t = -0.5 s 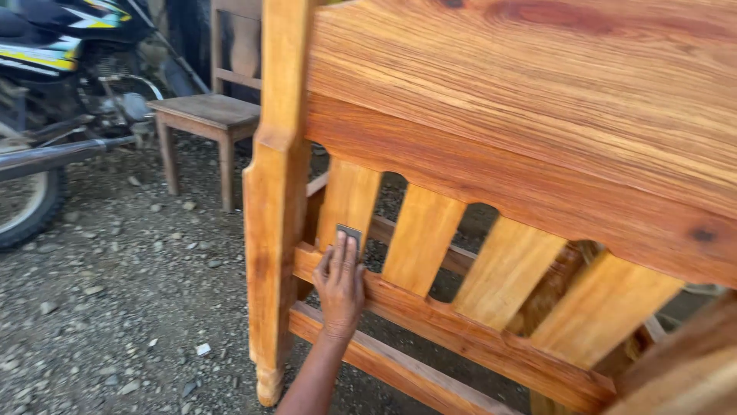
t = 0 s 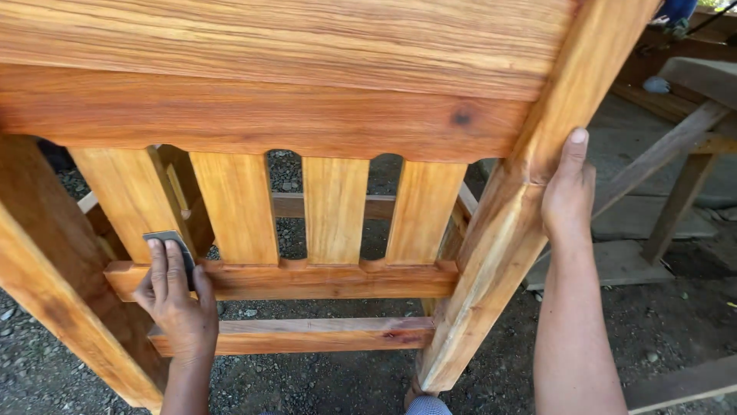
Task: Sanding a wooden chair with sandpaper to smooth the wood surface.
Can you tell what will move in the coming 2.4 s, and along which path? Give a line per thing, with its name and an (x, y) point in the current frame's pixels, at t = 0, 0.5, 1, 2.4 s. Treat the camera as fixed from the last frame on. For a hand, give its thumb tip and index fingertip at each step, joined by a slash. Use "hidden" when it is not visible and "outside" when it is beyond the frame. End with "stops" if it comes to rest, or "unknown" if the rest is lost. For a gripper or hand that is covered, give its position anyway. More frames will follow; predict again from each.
dark gray sandpaper piece: (172, 254) (136, 263) (158, 261) (285, 228)
left hand: (199, 270)/(174, 244) (165, 283)/(135, 256) (187, 281)/(159, 254) (272, 265)/(280, 231)
right hand: (585, 139)/(544, 162) (546, 142)/(517, 152) (566, 133)/(530, 156) (539, 137)/(521, 167)

